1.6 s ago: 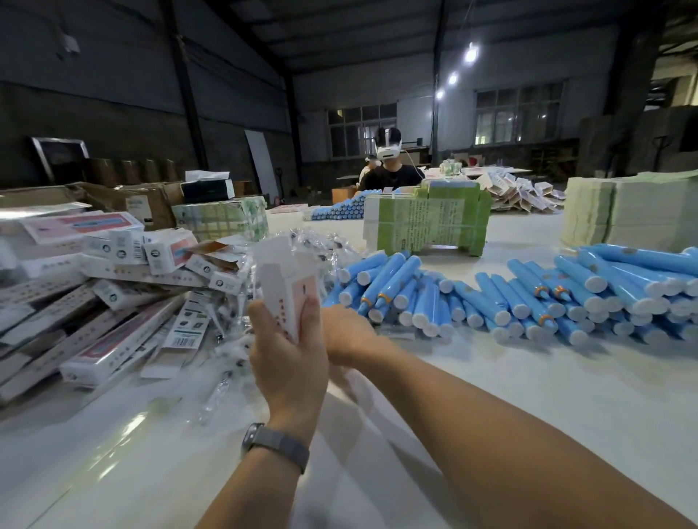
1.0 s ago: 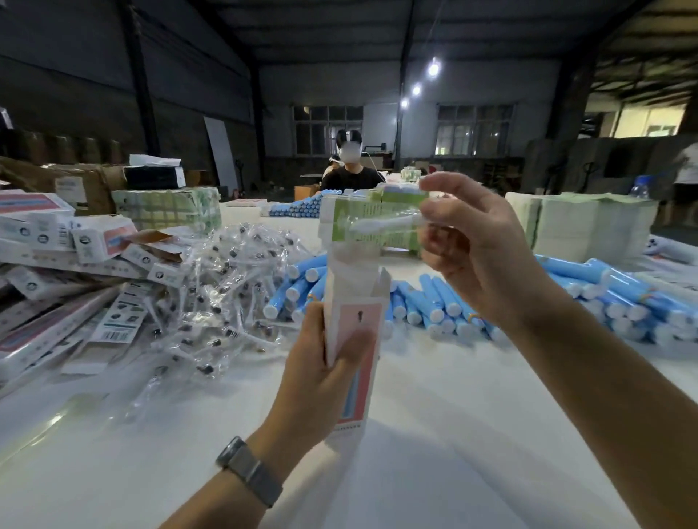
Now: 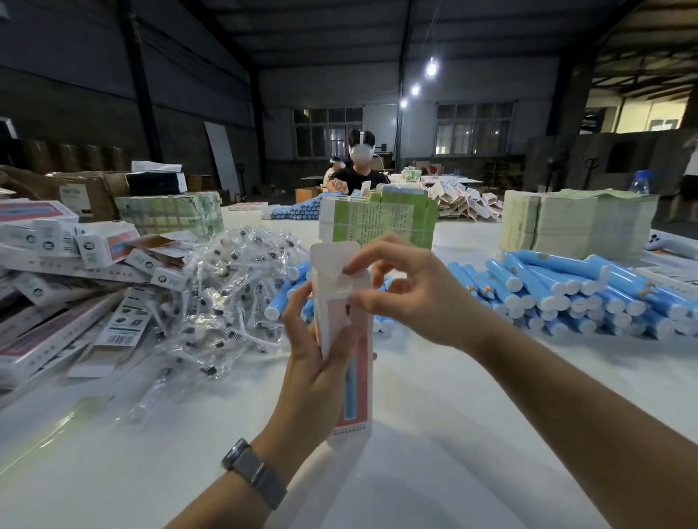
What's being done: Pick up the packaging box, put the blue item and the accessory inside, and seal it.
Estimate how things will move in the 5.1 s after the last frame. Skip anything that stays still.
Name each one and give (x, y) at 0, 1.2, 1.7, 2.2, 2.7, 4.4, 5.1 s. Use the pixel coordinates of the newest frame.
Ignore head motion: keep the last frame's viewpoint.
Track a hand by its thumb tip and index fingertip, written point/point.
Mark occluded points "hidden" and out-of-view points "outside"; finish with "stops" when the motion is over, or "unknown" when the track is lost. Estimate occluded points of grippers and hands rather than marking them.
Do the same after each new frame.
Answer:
white and pink toothbrush box: (346, 349) (350, 362) (354, 369) (354, 369) (353, 369) outside outside
left hand: (351, 323)/(320, 282) (351, 327)/(321, 283) (352, 328)/(340, 281) (363, 333)/(339, 274) (351, 328)/(339, 295) unknown
right hand: (349, 295)/(345, 275) (363, 291)/(350, 247) (358, 296)/(353, 290) (355, 292)/(348, 289) (362, 298)/(344, 289) outside (689, 368)/(671, 347)

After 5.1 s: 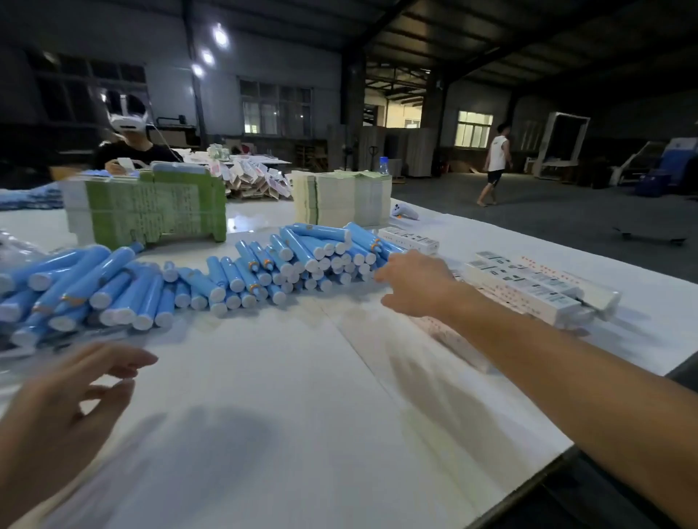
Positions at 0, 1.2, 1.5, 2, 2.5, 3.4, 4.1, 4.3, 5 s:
white and pink toothbrush box: hidden hidden outside outside (112, 336) (74, 338) (76, 341) (81, 338) (80, 346)
blue electric toothbrush handle: hidden hidden hidden hidden hidden hidden (145, 202) (161, 151) (73, 254)
right hand: (382, 293)/(376, 281) outside outside outside (155, 271)/(136, 271) (102, 318)/(108, 310) (131, 193)/(128, 209) (144, 143)/(139, 148) (55, 267)/(37, 230)

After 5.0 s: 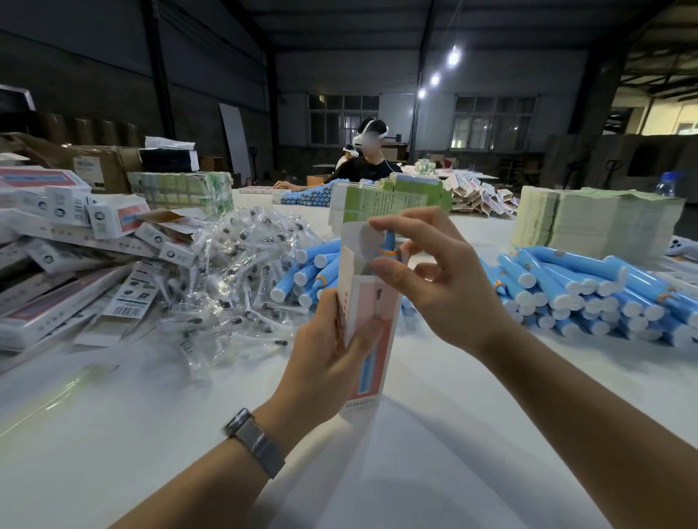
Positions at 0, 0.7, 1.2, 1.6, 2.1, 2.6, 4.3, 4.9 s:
white and pink toothbrush box: (366, 327) (353, 350) (335, 369) (339, 373) (337, 376) (321, 383) (560, 399) outside
left hand: (376, 320)/(365, 309) (373, 317)/(350, 261) (359, 301)/(356, 273) (362, 302)/(359, 266) (367, 304)/(360, 267) (381, 314)/(361, 253) (390, 348)/(380, 275) unknown
right hand: (376, 258)/(371, 225) (377, 279)/(382, 256) (372, 290)/(385, 228) (376, 273)/(381, 282) (368, 282)/(362, 274) (374, 267)/(377, 270) (442, 335)/(437, 297) outside

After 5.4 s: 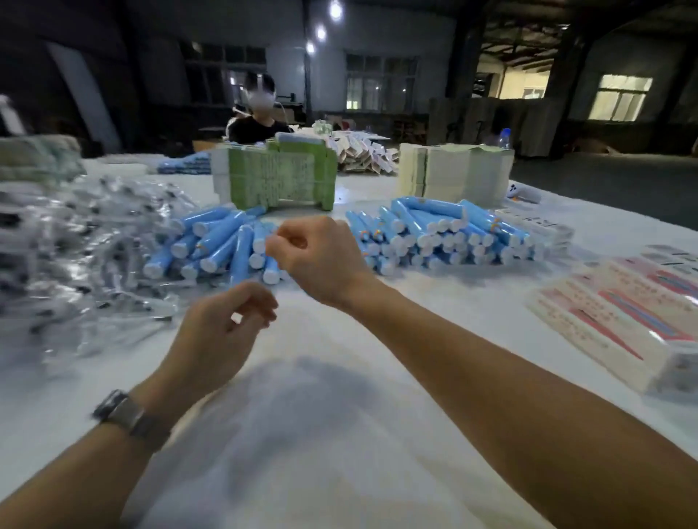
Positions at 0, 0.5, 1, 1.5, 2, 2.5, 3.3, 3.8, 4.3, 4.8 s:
white and pink toothbrush box: outside outside outside (84, 223) (234, 288) (202, 275) (204, 276) (205, 280) (196, 285) (65, 248)
blue electric toothbrush handle: hidden hidden hidden hidden hidden hidden (296, 141) (227, 170) (216, 205) hidden
left hand: (250, 316)/(275, 311) (57, 281)/(63, 280) outside (178, 285)/(142, 232) (266, 282)/(246, 259) (256, 286)/(218, 257) (261, 290)/(217, 265) (263, 286)/(220, 263) (226, 270)/(224, 258) (101, 230)/(78, 234)
right hand: (272, 241)/(282, 262) outside outside (103, 209)/(137, 180) (244, 272)/(205, 271) (248, 226)/(249, 216) (284, 155)/(278, 152) (206, 207)/(217, 154) (218, 200)/(209, 164) (195, 280)/(187, 265)

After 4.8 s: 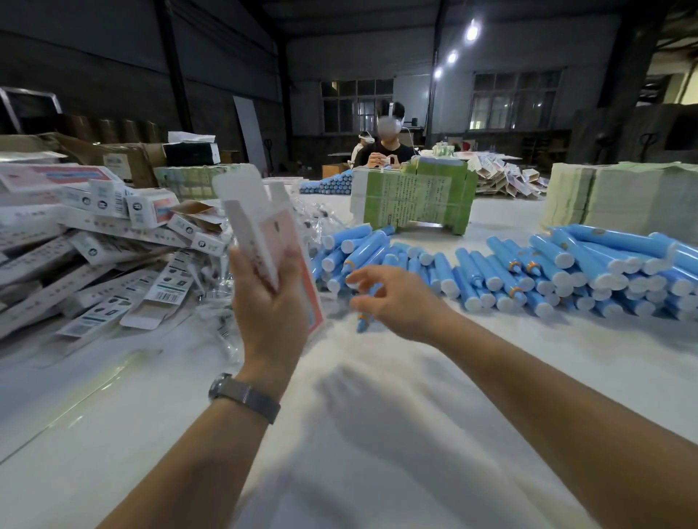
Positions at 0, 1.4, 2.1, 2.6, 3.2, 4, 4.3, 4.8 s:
white and pink toothbrush box: (278, 260) (397, 305) (387, 310) (391, 311) (390, 326) (386, 333) stops
brush head in clear wrapper: hidden (465, 227) (417, 235) hidden hidden hidden hidden hidden
left hand: (293, 245)/(274, 246) (409, 320)/(384, 302) (404, 307)/(381, 295) (411, 311)/(386, 292) (392, 300)/(374, 240) (367, 272)/(375, 254) (367, 269)/(375, 246) (374, 274)/(383, 251)
right hand: (349, 296)/(343, 281) (503, 212)/(497, 202) (407, 239)/(407, 220) (398, 255)/(405, 263) (395, 267)/(411, 205) (383, 273)/(411, 161) (386, 273)/(395, 219) (392, 264)/(392, 231)

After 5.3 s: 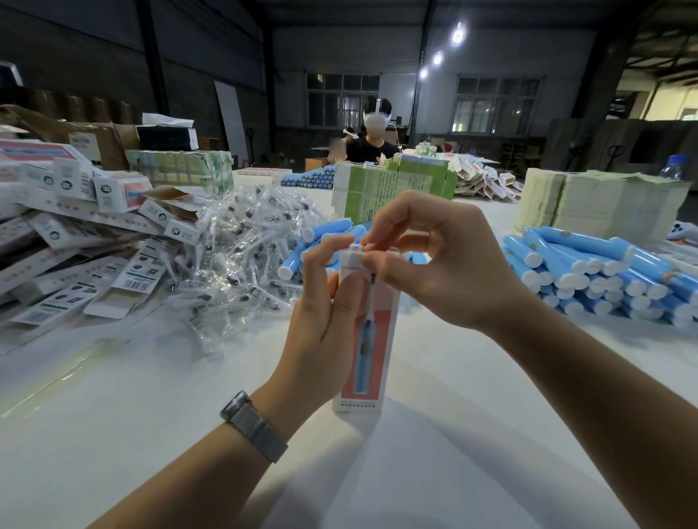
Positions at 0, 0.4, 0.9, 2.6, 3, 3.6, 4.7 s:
white and pink toothbrush box: (365, 329) (366, 327) (369, 328) hidden hidden outside hidden
left hand: (357, 270)/(361, 241) (358, 273)/(355, 226) (360, 276)/(366, 232) unknown
right hand: (361, 254)/(368, 240) (372, 243)/(392, 223) (377, 246)/(399, 235) unknown

